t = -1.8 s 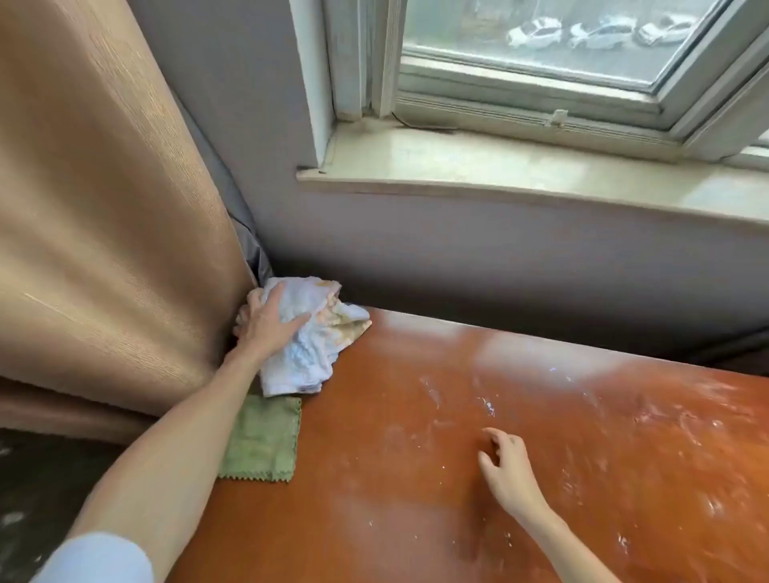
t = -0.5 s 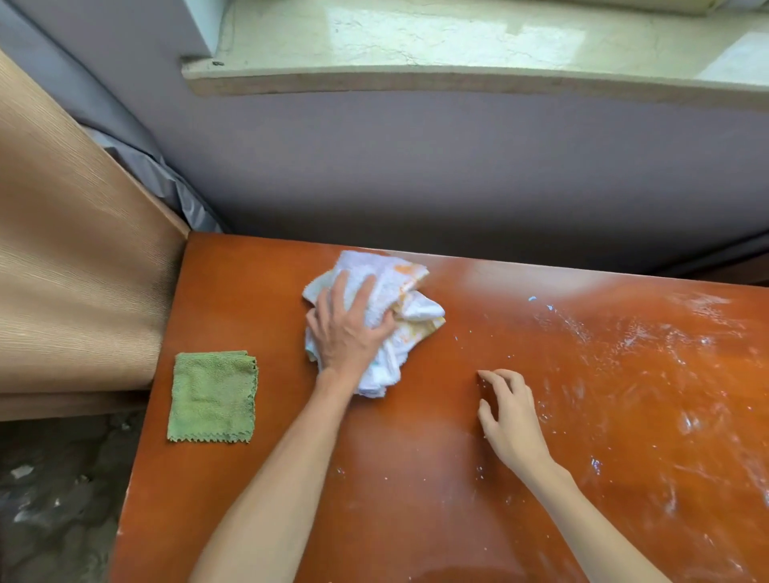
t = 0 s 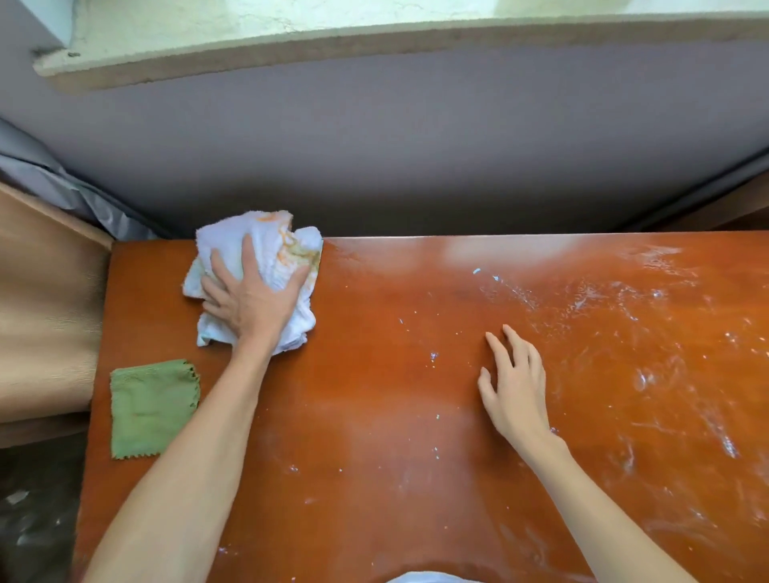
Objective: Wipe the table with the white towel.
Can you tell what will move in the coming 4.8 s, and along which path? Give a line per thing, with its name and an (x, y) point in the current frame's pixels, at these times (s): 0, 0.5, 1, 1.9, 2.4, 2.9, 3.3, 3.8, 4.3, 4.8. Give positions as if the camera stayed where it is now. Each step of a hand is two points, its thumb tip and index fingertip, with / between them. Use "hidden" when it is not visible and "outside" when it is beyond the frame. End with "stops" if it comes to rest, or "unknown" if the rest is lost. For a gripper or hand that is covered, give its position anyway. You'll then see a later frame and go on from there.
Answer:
white towel with orange and green marks: (255, 280) (472, 332) (268, 280) (452, 351) (305, 278) (452, 283) (610, 318) (411, 280) (424, 286) (654, 311)
left hand: (306, 267)/(248, 239) (514, 364)/(491, 300) (302, 282)/(254, 246) (484, 376)/(454, 320) (342, 277)/(298, 244) (490, 278)/(450, 243) (658, 348)/(619, 287) (441, 283)/(403, 249) (458, 275)/(409, 254) (702, 337)/(661, 282)
right hand: (487, 372)/(491, 340) (521, 388)/(525, 362) (538, 377)/(536, 347) (539, 378)/(534, 346) (537, 376)/(534, 344) (553, 378)/(542, 349) (685, 359)/(685, 331) (681, 359)/(681, 333) (677, 360)/(681, 332) (699, 363)/(689, 336)

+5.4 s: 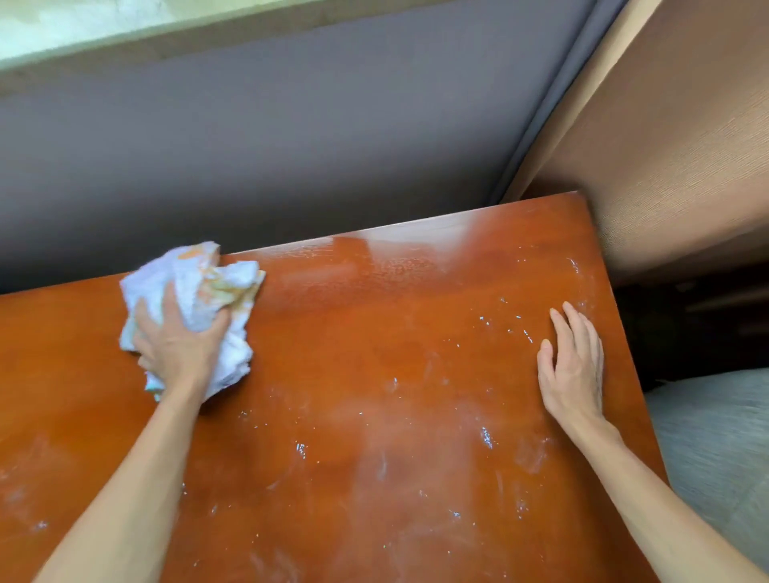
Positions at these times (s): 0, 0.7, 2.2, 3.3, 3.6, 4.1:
white towel with orange and green marks: (192, 316) (460, 255) (543, 261) (536, 277) (539, 370) (556, 375)
left hand: (227, 311)/(174, 287) (501, 264)/(466, 216) (581, 289)/(567, 230) (566, 315)/(562, 255) (583, 412)/(557, 346) (606, 398)/(570, 340)
right hand: (548, 342)/(554, 313) (549, 342)/(555, 312) (612, 352)/(621, 322) (626, 353)/(628, 324) (624, 358)/(626, 331) (626, 354)/(631, 335)

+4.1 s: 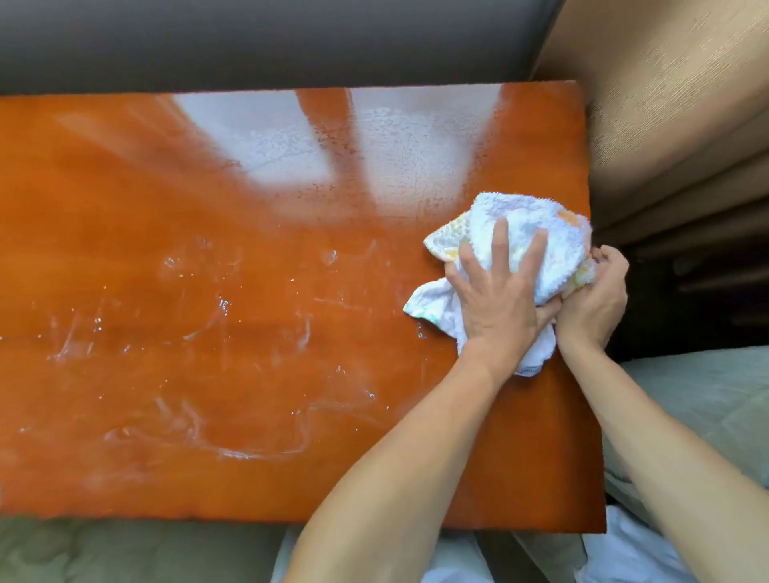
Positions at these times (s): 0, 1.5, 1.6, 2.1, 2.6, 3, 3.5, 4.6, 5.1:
white towel with orange and green marks: (507, 275) (380, 254) (325, 262) (51, 295) (233, 267) (59, 290) (22, 290) outside (5, 291)
left hand: (554, 305)/(529, 237) (421, 273)/(394, 223) (362, 278)/(337, 231) (92, 289)/(42, 259) (279, 294)/(245, 233) (94, 303)/(64, 256) (74, 285)/(28, 253) outside (37, 295)/(1, 251)
right hand: (587, 263)/(600, 250) (469, 258)/(471, 224) (465, 257)/(469, 224) (353, 253)/(355, 216) (279, 274)/(304, 240) (277, 274)/(278, 242) (272, 274)/(272, 240) (230, 277)/(254, 243) (82, 293)/(89, 259)

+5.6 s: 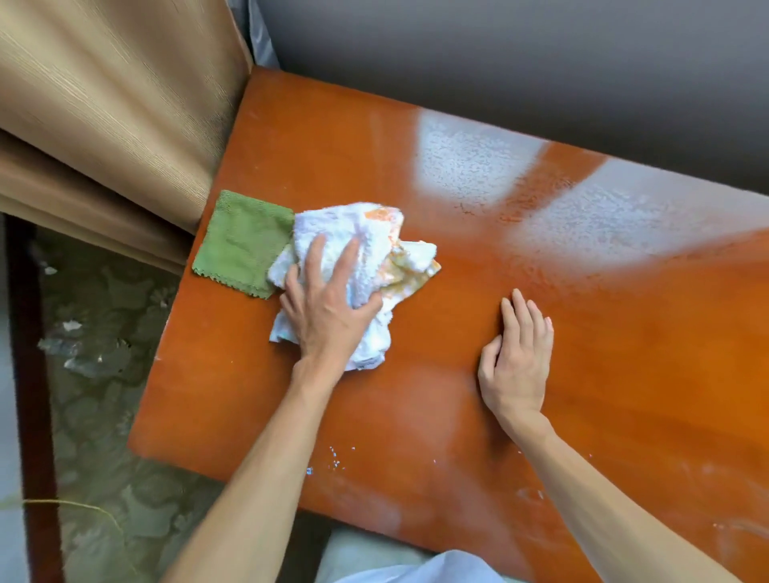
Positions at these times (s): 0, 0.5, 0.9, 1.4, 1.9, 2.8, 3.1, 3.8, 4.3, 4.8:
white towel with orange and green marks: (346, 279) (400, 327) (358, 321) (310, 323) (319, 321) (306, 255) (225, 262) (301, 245) (244, 352) (378, 357)
folded green cloth: (244, 243) (244, 243) (244, 243) (214, 255) (301, 114) stops
left hand: (377, 297)/(353, 246) (444, 344)/(417, 298) (389, 355)/(374, 295) (336, 349)/(323, 297) (352, 364)/(346, 303) (350, 274)/(324, 219) (271, 267)/(229, 228) (343, 273)/(327, 211) (289, 363)/(257, 313) (421, 385)/(401, 322)
right hand: (500, 336)/(511, 302) (498, 335)/(508, 301) (501, 320)/(509, 292) (234, 241)/(251, 219) (317, 89)/(313, 74) (420, 287)/(423, 256) (420, 287)/(424, 255) (427, 290)/(426, 254) (423, 289)/(426, 255) (493, 336)/(494, 299)

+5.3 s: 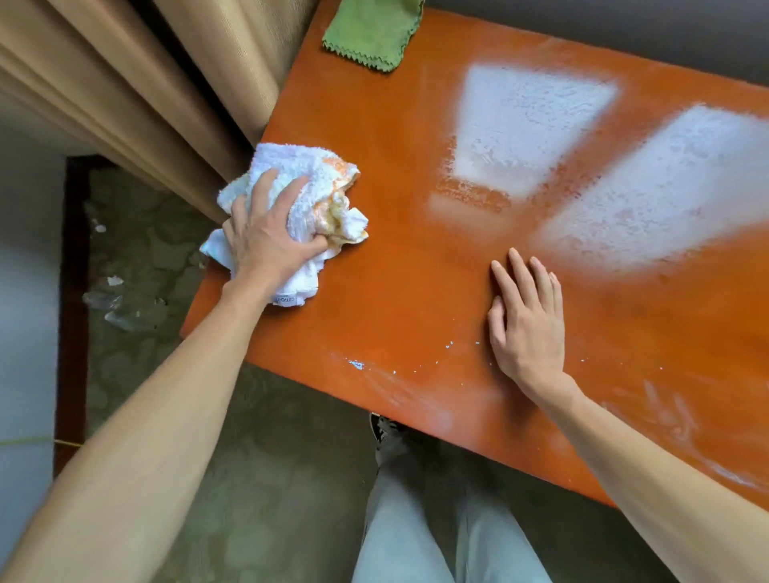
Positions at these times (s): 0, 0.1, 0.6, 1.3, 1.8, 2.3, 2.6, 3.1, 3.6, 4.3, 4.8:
white towel with orange and green marks: (286, 219) (264, 238) (343, 315) (285, 301) (496, 362) (467, 242) (483, 360) (573, 320) (524, 287) (636, 402) (579, 247)
left hand: (326, 237)/(304, 179) (300, 252)/(274, 198) (390, 332)/(363, 277) (327, 312)/(295, 263) (552, 382)/(521, 323) (495, 276)/(495, 209) (523, 383)/(505, 319) (612, 363)/(605, 288) (561, 316)/(546, 253) (674, 451)/(674, 374) (606, 280)/(603, 217)
right hand: (500, 298)/(500, 261) (501, 299)/(501, 262) (500, 297)/(502, 261) (505, 297)/(503, 265) (653, 357)/(658, 318) (643, 356)/(651, 320) (643, 356)/(650, 318) (662, 361)/(664, 322) (659, 354)/(659, 319) outside outside

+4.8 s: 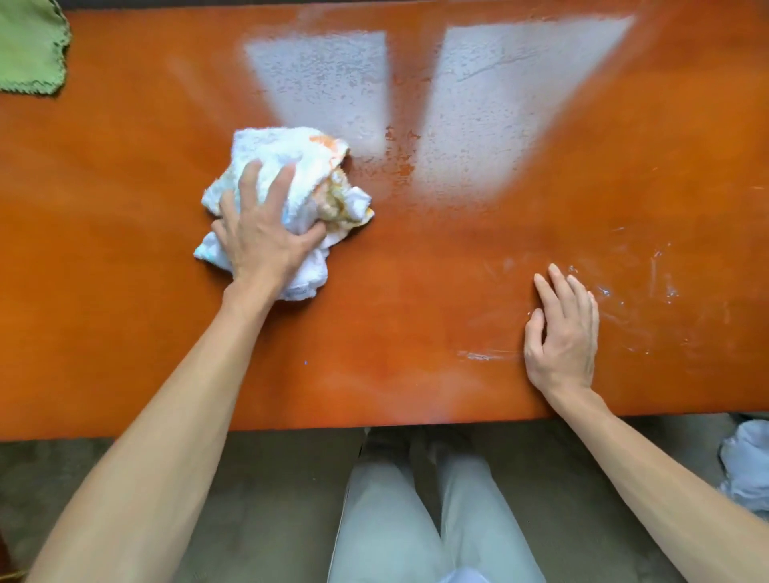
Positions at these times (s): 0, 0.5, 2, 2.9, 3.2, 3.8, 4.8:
white towel with orange and green marks: (284, 207) (404, 368) (467, 254) (544, 366) (554, 310) (458, 223) (633, 170)
left hand: (323, 228)/(295, 171) (453, 372)/(403, 331) (503, 279)/(485, 218) (599, 377)/(542, 331) (596, 337)/(574, 273) (492, 233)/(458, 185) (652, 201)/(653, 133)
right hand: (539, 309)/(543, 276) (542, 311)/(541, 277) (639, 332)/(646, 297) (645, 334)/(648, 298) (643, 335)/(645, 298) (648, 336)/(640, 301) outside

